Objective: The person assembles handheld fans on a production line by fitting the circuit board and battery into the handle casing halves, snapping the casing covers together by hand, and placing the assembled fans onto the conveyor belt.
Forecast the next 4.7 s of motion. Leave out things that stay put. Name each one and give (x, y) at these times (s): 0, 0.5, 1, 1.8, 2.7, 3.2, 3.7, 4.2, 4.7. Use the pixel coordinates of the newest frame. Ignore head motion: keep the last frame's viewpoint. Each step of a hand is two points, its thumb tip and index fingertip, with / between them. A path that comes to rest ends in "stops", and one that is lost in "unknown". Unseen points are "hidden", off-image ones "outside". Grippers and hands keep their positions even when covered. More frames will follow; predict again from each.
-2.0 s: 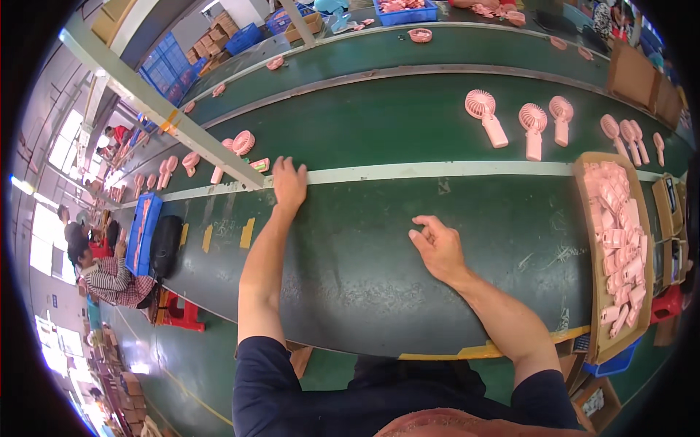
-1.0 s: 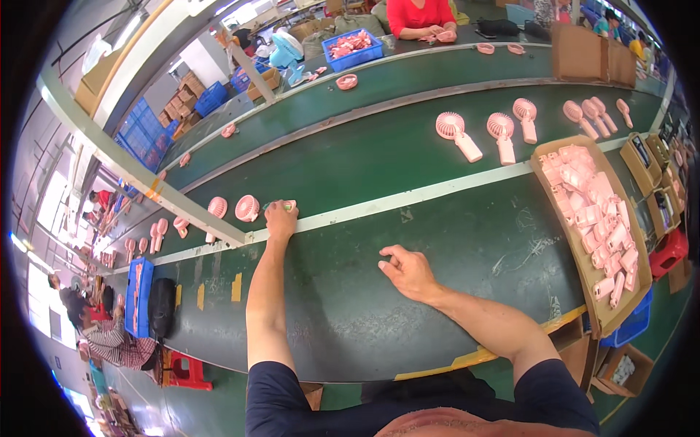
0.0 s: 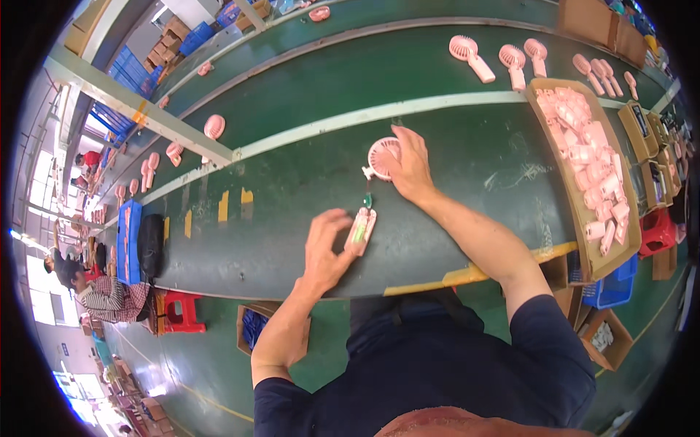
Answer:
pink handheld fan with battery handle: (376, 175) (373, 193) (405, 193) (412, 189) (385, 179) (386, 184) (372, 170) (375, 170) (379, 173)
left hand: (362, 242)/(348, 220) (368, 227)/(359, 210) (368, 165)/(385, 168) (414, 207)/(420, 220) (389, 190)/(404, 198) (392, 197)/(399, 207) (386, 186)/(397, 187) stops
right hand: (380, 154)/(394, 128) (373, 181)/(391, 139) (422, 199)/(409, 155) (418, 184)/(418, 152) (419, 200)/(396, 187) (415, 212)/(406, 208) (409, 202)/(405, 196) (407, 206)/(402, 202) (407, 201)/(404, 195)

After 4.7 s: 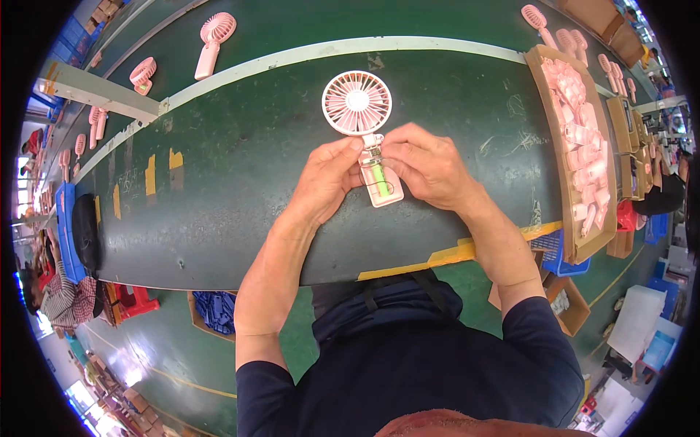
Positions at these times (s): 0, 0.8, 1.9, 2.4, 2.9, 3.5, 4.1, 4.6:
pink handheld fan with battery handle: (364, 128) (368, 132) (337, 118) (346, 121) (338, 120) (345, 131) (347, 206) (362, 211)
pink handle casing cover: hidden hidden hidden hidden hidden hidden (446, 186) (433, 200)
left hand: (357, 138)/(379, 142) (364, 141)/(382, 147) (353, 132)/(365, 123) (362, 138)/(371, 129) (350, 136)/(360, 130) (347, 140)/(358, 135) (355, 218)/(368, 208) (352, 221)/(382, 203)
right hand: (390, 163)/(387, 155) (392, 160)/(394, 155) (368, 160)/(370, 149) (370, 154)/(380, 144) (365, 152)/(375, 142) (546, 105)/(553, 98) (462, 193)/(459, 177) (437, 216)/(440, 192)

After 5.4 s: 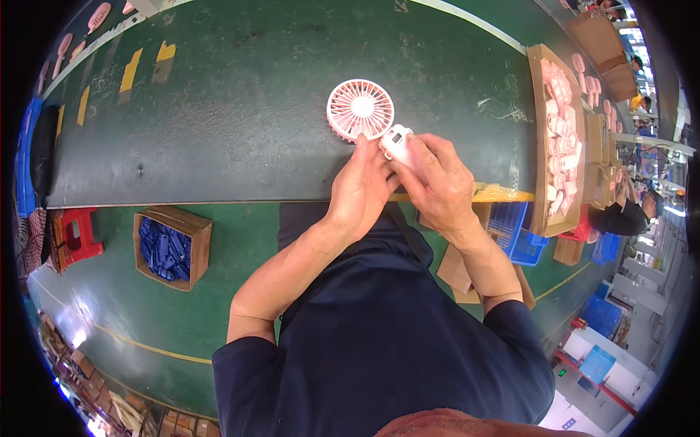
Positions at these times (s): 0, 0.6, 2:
pink handheld fan with battery handle: (373, 122) (371, 124) (428, 87)
pink handle casing cover: (404, 150) (404, 152) (442, 126)
left hand: (359, 134)/(400, 129) (377, 141)/(395, 133) (362, 150)/(374, 132)
right hand: (403, 165)/(413, 140) (399, 170)/(404, 143) (452, 125)/(434, 124)

